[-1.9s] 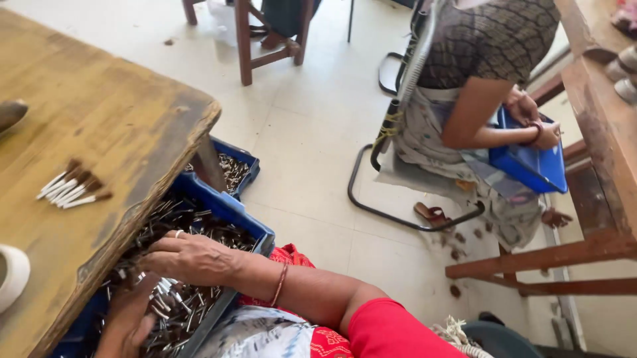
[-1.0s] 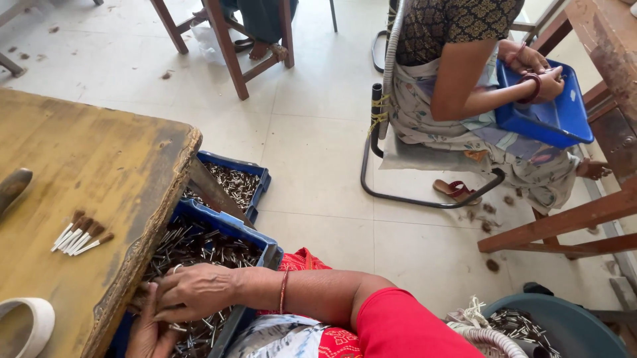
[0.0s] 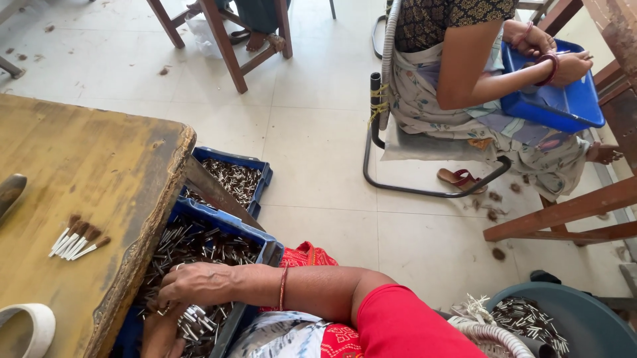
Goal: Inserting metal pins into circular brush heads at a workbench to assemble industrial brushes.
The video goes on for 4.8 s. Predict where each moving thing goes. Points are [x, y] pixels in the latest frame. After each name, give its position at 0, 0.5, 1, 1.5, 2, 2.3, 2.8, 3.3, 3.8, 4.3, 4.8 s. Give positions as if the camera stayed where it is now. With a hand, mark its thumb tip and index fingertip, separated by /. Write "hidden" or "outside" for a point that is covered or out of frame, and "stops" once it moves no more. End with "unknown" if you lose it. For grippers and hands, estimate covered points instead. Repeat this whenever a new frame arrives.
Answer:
bunch of small brown brush heads with metal ferrules: [152, 303] [153, 303] [153, 302] [154, 301] [162, 303] [170, 292] [153, 297] [150, 307] [154, 307] [172, 307] [165, 295]
left hand: [189, 301]/[180, 290] [168, 298]/[166, 287] [159, 287]/[167, 282] [179, 286]/[180, 268] [186, 296]/[182, 269] [199, 285]/[187, 268] [195, 278]/[180, 268] [166, 280]/[171, 270] [171, 274]/[177, 263] [189, 282]/[190, 265] [170, 269]/[176, 264]
right hand: [175, 310]/[158, 305] [172, 328]/[136, 299] [174, 317]/[156, 319] [155, 339]/[111, 305] [166, 333]/[119, 298] [159, 281]/[156, 277] [152, 309]/[132, 303] [151, 309]/[140, 302] [159, 324]/[143, 308] [163, 340]/[111, 313] [163, 301]/[152, 302]

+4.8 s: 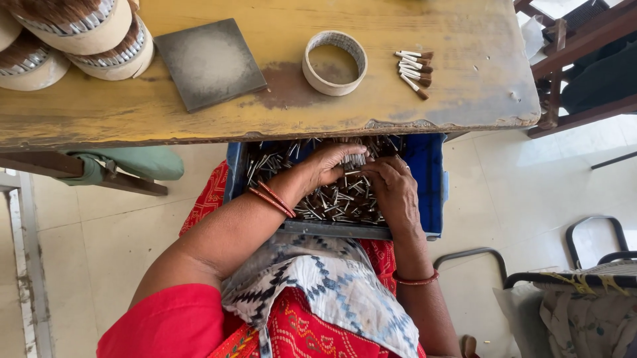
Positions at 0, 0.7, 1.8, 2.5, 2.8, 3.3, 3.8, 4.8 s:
bunch of small brown brush heads with metal ferrules: [353, 159] [355, 163] [361, 161] [368, 161] [374, 172] [356, 166] [359, 165] [360, 176]
left hand: [363, 148]/[364, 149] [363, 155]/[367, 153] [366, 178]/[367, 159] [368, 178]/[369, 144] [379, 191]/[396, 147] [363, 156]/[365, 150] [360, 178]/[363, 159] [371, 188]/[380, 172]
right hand: [370, 171]/[369, 163] [354, 185]/[350, 172] [367, 171]/[373, 160] [373, 166]/[381, 151] [380, 162]/[377, 160] [352, 183]/[366, 156] [357, 177]/[361, 159] [345, 193]/[366, 144]

